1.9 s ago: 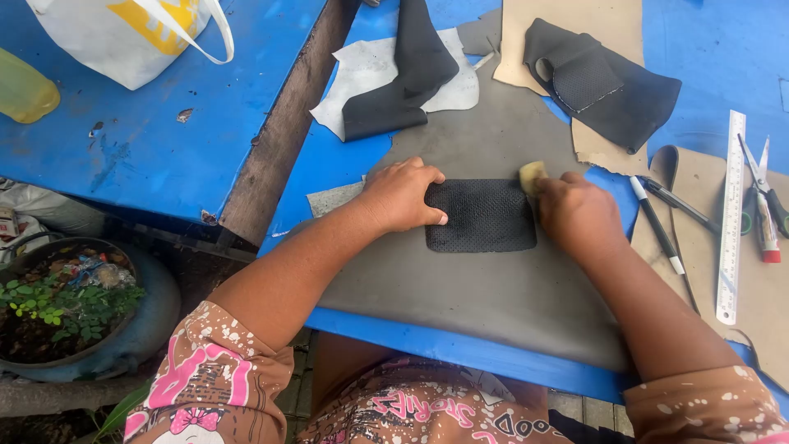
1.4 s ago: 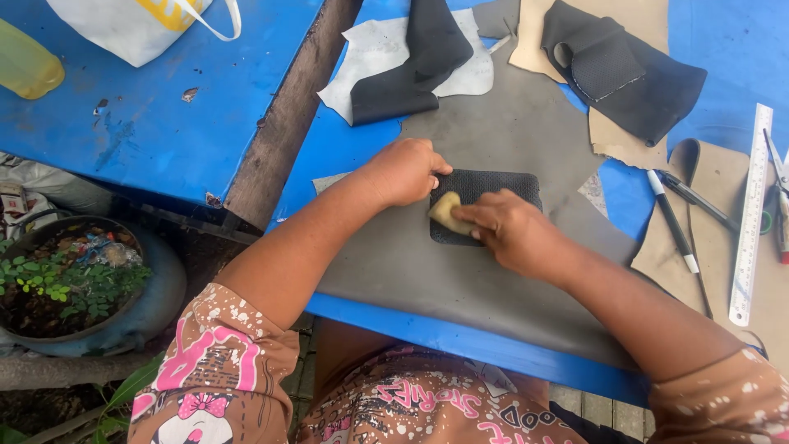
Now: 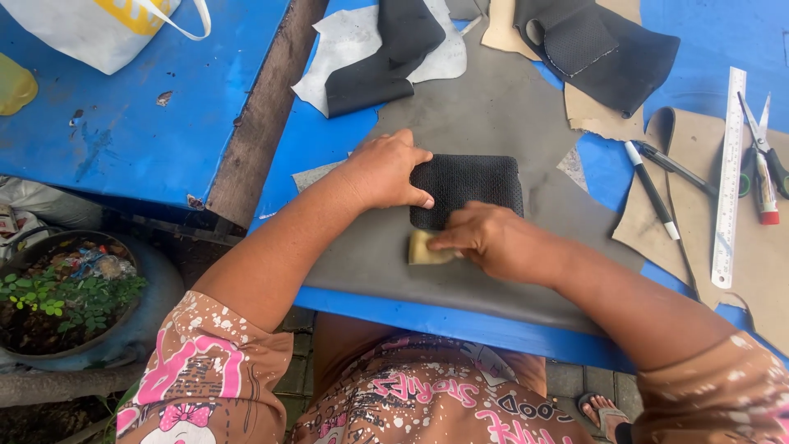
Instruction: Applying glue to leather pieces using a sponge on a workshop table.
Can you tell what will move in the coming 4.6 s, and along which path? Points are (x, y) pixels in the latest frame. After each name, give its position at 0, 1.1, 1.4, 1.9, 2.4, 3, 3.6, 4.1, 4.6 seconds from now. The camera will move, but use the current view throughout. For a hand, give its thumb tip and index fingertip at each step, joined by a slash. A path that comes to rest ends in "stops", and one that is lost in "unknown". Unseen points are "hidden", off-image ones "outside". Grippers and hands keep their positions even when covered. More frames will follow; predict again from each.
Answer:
yellow sponge: (428, 248) (448, 182) (579, 137) (607, 125) (439, 216) (437, 168) (554, 147) (514, 272) (455, 151)
rounded black leather piece with lined back: (469, 186) (460, 194) (470, 196) (518, 137) (477, 193) (454, 227) (474, 207) (472, 225) (456, 202)
left hand: (429, 204)/(428, 157) (456, 285)/(448, 224) (434, 185)/(436, 150) (446, 164)/(459, 161) (451, 311)/(442, 255) (445, 312)/(440, 254) (439, 310)/(437, 253) (490, 193)/(523, 170) (432, 173)/(417, 188)
right hand: (455, 254)/(431, 249) (478, 197)/(462, 181) (594, 144)/(588, 134) (617, 130)/(621, 110) (462, 226)/(461, 224) (458, 175)/(462, 180) (579, 153)/(580, 162) (543, 274)/(524, 269) (477, 173)/(470, 153)

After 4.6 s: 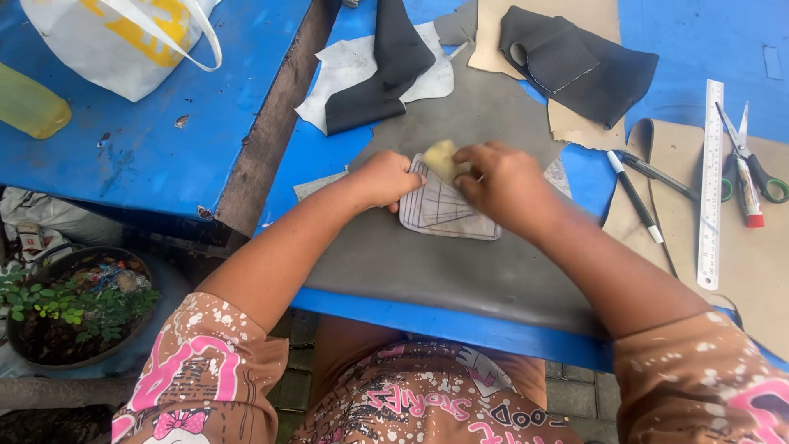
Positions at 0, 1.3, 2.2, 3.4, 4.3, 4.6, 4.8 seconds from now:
yellow sponge: (441, 160) (519, 163) (594, 141) (446, 188) (526, 173) (427, 243) (428, 266)
rounded black leather piece with lined back: (444, 207) (401, 165) stops
rectangular black leather piece with white back: (556, 57) (556, 57) (519, 132) (516, 207) (493, 216) stops
left hand: (421, 181)/(407, 195) (489, 116)/(478, 101) (502, 94)/(526, 94) (447, 264)/(446, 241) (441, 227)/(460, 215) (418, 200)/(443, 153) (442, 206)/(458, 165)
right hand: (463, 181)/(456, 162) (539, 182)/(533, 167) (604, 141)/(597, 132) (463, 197)/(466, 197) (537, 181)/(538, 170) (441, 261)/(437, 264) (448, 278)/(432, 249)

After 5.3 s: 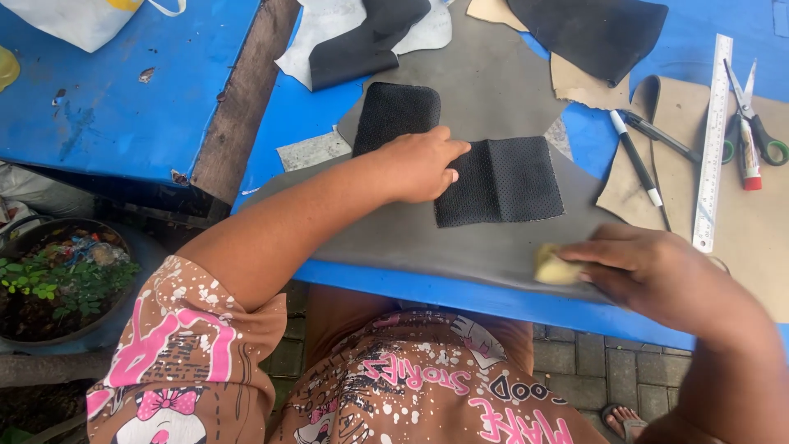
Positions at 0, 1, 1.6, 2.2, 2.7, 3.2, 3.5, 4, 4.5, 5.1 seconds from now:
yellow sponge: (556, 265) (499, 280) (492, 155) (466, 70) (472, 79) outside (456, 146) (473, 120) (470, 145) (480, 149)
rectangular black leather piece with white back: (498, 181) (503, 180) (487, 181) (493, 178) (498, 178) (515, 145) (480, 177) (476, 182) (473, 179) (470, 173)
left hand: (456, 173)/(467, 148) (456, 200)/(471, 160) (462, 226)/(464, 202) (462, 225)/(464, 198) (460, 211)/(459, 205) (472, 125)/(482, 126) (451, 166)/(450, 114) (445, 166)/(444, 116) (442, 168)/(441, 113) (444, 174)/(444, 141)
right hand: (591, 277)/(561, 257) (526, 284)/(506, 285) (511, 161)/(508, 159) (482, 70)/(485, 77) (490, 83)/(483, 82) outside (472, 165)/(470, 145) (490, 131)/(489, 122) (493, 156)/(482, 145) (497, 159)/(494, 150)

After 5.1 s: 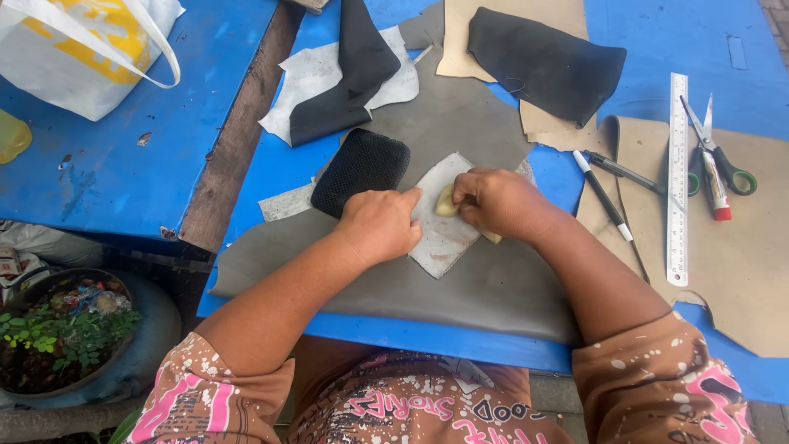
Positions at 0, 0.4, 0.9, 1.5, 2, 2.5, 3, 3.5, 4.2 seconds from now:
yellow sponge: (449, 201) (575, 122) (606, 97) (508, 146) (486, 146) (560, 111) (494, 148) (518, 135) (443, 189)
rounded black leather piece with lined back: (360, 169) (360, 169) (360, 169) (360, 169) (360, 169) (360, 169) (368, 178) (369, 142) (430, 214)
rectangular black leather piece with white back: (444, 222) (458, 225) (489, 162) (468, 198) (464, 199) (484, 170) (474, 199) stops
left hand: (414, 227)/(414, 196) (444, 190)/(485, 170) (464, 143)/(441, 141) (421, 213)/(421, 193) (420, 212)/(423, 185) (465, 211)/(483, 201) (355, 178)/(334, 143) (347, 128)/(353, 118) (426, 266)/(426, 250)
right hand: (466, 210)/(461, 202) (577, 113)/(582, 105) (614, 91)/(619, 77) (523, 152)/(522, 150) (501, 155)/(499, 152) (569, 116)/(573, 101) (513, 151)/(509, 146) (534, 146)/(530, 132) (459, 201)/(459, 193)

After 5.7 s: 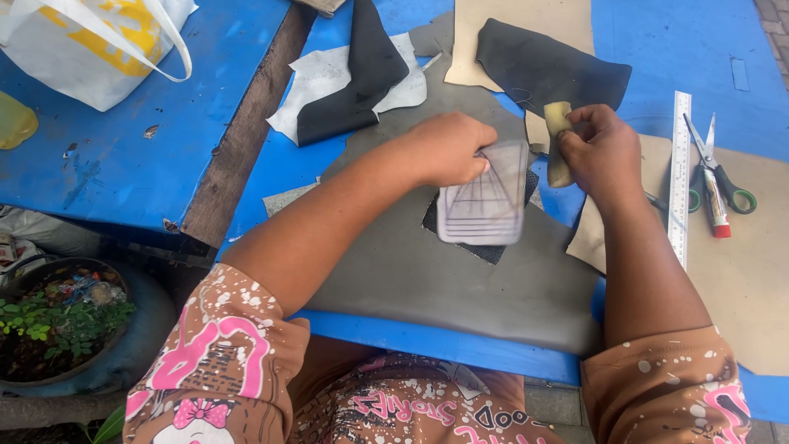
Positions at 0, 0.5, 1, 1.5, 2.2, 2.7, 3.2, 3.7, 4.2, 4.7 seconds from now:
yellow sponge: (558, 138) (437, 182) (551, 139) (538, 146) (483, 169) (518, 150) (488, 205) (432, 222) (430, 202) (442, 104)
rounded black leather piece with lined back: (485, 197) (468, 179) (450, 102) (398, 164) stops
long curved black leather piece: (367, 76) (367, 76) (367, 76) (372, 67) (461, 215) (466, 218) (465, 226) (459, 189) (452, 238) (446, 231)
wide irregular leather piece with white back: (325, 76) (325, 76) (325, 76) (319, 75) (400, 229) (399, 221) stops
left hand: (482, 166)/(485, 154) (431, 204)/(436, 208) (403, 149)/(424, 115) (353, 129)/(351, 95) (456, 292)/(459, 291) (451, 310)/(457, 291) (450, 139)/(450, 126) (447, 306)/(446, 284) (428, 341)/(435, 298) (419, 341)/(429, 304)
right hand: (566, 138)/(572, 124) (456, 196)/(454, 191) (555, 129)/(559, 123) (545, 136)/(548, 127) (499, 176)/(490, 162) (530, 155)/(531, 148) (493, 210)/(490, 200) (450, 229)/(448, 221) (451, 204)/(438, 202) (471, 106)/(464, 102)

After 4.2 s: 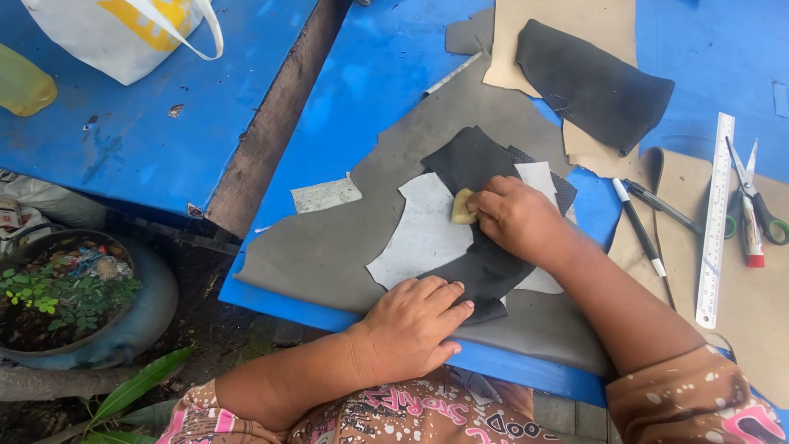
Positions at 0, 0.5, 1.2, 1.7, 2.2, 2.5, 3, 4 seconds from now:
yellow sponge: (464, 206) (478, 105) (495, 192) (431, 306) (506, 314) (499, 315) (562, 259) (558, 190)
long curved black leather piece: (491, 247) (490, 236) (491, 242) (502, 225) (493, 225) (493, 224) (493, 182) hidden
wide irregular leather piece with white back: (428, 229) (428, 229) (428, 229) (428, 229) (428, 229) (428, 229) (535, 188) (491, 256)
left hand: (456, 349)/(468, 306) (448, 349)/(461, 312) (444, 311)/(463, 286) (487, 263)/(501, 244) (471, 294)/(495, 250) (453, 319)/(487, 258) (496, 236)/(494, 243) (420, 234)/(404, 181)
right hand: (484, 210)/(472, 206) (508, 109)/(502, 104) (516, 207)/(517, 205) (454, 306)/(439, 306) (527, 305)/(503, 303) (524, 307)/(507, 314) (586, 262)/(572, 259) (575, 192)/(569, 171)

